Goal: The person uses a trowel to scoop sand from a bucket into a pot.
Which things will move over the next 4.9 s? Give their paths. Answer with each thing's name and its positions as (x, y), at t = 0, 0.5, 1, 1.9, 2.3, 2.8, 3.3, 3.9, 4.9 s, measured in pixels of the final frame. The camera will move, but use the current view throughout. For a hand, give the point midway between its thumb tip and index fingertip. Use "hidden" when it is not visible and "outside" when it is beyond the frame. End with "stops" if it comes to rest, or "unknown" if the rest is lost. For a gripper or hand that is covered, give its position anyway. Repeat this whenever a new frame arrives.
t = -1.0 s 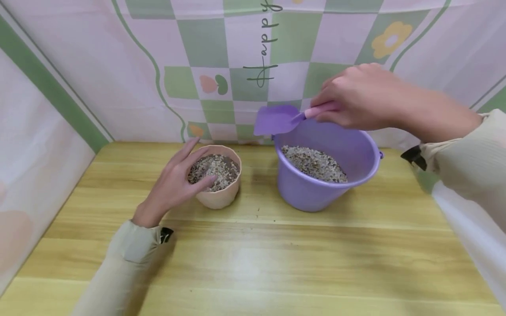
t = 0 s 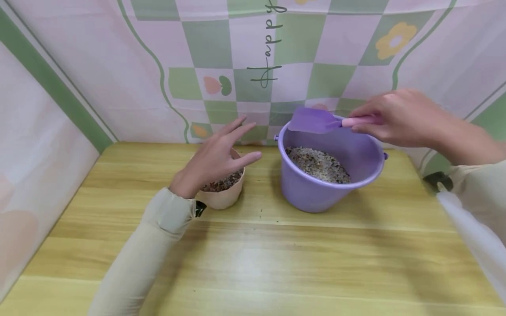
purple trowel with pink handle: (330, 123) (332, 138) (338, 149) (353, 157) (356, 161) (350, 164) (346, 167) (341, 168) (340, 168)
left hand: (269, 138) (291, 143) (303, 149) (308, 158) (309, 158) unknown
right hand: (361, 126) (362, 141) (364, 154) (376, 160) (379, 163) (373, 165) (367, 169) (360, 169) (359, 168)

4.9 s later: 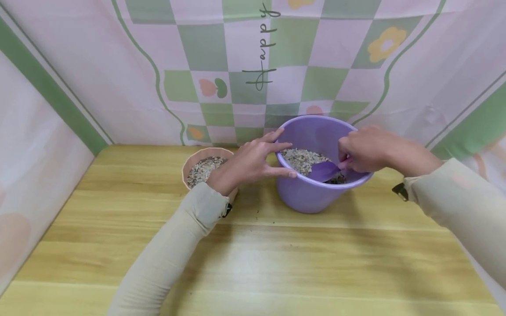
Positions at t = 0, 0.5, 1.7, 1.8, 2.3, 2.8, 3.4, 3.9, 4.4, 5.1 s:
purple trowel with pink handle: (334, 169) (333, 167) (327, 168) (327, 169) (325, 167) (325, 167) (321, 165) stops
right hand: (352, 169) (350, 168) (345, 172) (343, 171) (341, 171) (340, 171) (333, 168) (333, 167) stops

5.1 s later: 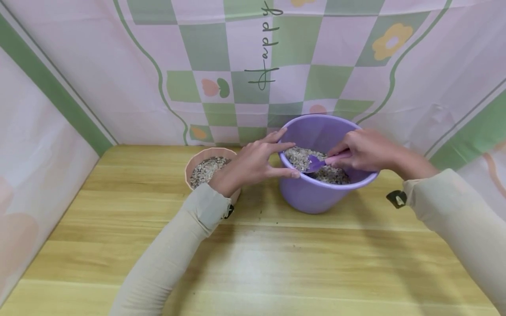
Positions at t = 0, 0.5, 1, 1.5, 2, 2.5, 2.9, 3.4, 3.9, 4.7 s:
purple trowel with pink handle: (323, 162) (323, 162) (323, 161) (324, 160) (323, 158) (325, 156) (325, 155) (329, 150) (333, 148) (341, 145)
right hand: (338, 163) (338, 163) (339, 163) (341, 161) (342, 160) (343, 158) (344, 157) (349, 152) (355, 150) (364, 145)

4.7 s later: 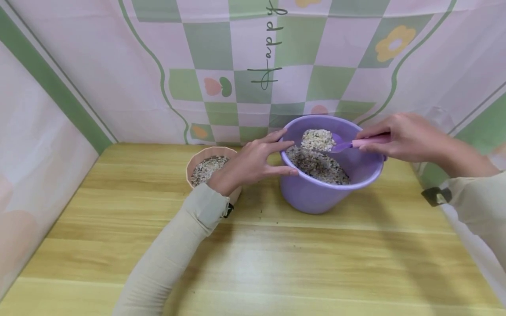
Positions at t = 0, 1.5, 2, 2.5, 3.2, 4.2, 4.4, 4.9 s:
purple trowel with pink handle: (343, 146) (333, 139) (325, 140) (317, 142) (300, 145) (270, 153) (265, 153) (257, 152)
left hand: (306, 158) (253, 158) (238, 160) (231, 163) (223, 172) (213, 179) stops
right hand: (366, 146) (357, 141) (351, 142) (342, 143) (323, 145) (293, 151) (289, 152) (279, 152)

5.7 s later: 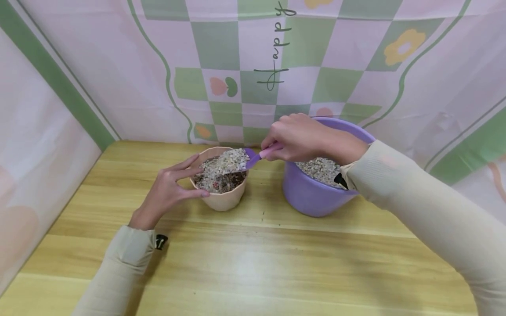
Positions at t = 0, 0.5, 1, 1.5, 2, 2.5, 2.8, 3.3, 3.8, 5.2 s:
purple trowel with pink handle: (251, 158) (249, 157) (246, 158) (245, 152) (248, 148) (252, 142) (266, 135) (283, 132) (314, 121) (332, 155)
left hand: (216, 184) (216, 184) (216, 184) (217, 184) (217, 186) (217, 185) (217, 185) (217, 182) (225, 158) (292, 152)
right hand: (278, 159) (273, 158) (271, 157) (270, 150) (273, 144) (279, 138) (292, 135) (308, 131) (338, 124) (357, 159)

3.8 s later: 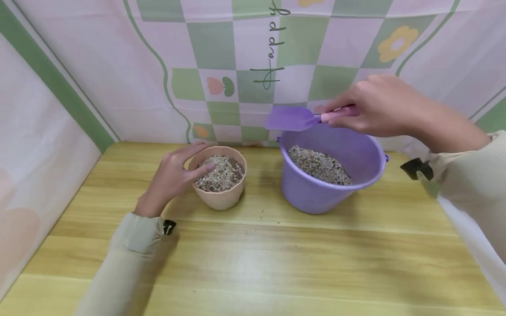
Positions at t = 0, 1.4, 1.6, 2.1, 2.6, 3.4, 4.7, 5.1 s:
purple trowel with pink handle: (309, 118) (328, 152) (329, 158) (330, 159) (331, 160) (341, 162) (346, 161) (341, 162)
left hand: (223, 157) (289, 150) (293, 155) (299, 157) (304, 160) stops
right hand: (333, 121) (353, 156) (351, 161) (353, 163) (353, 164) (365, 165) stops

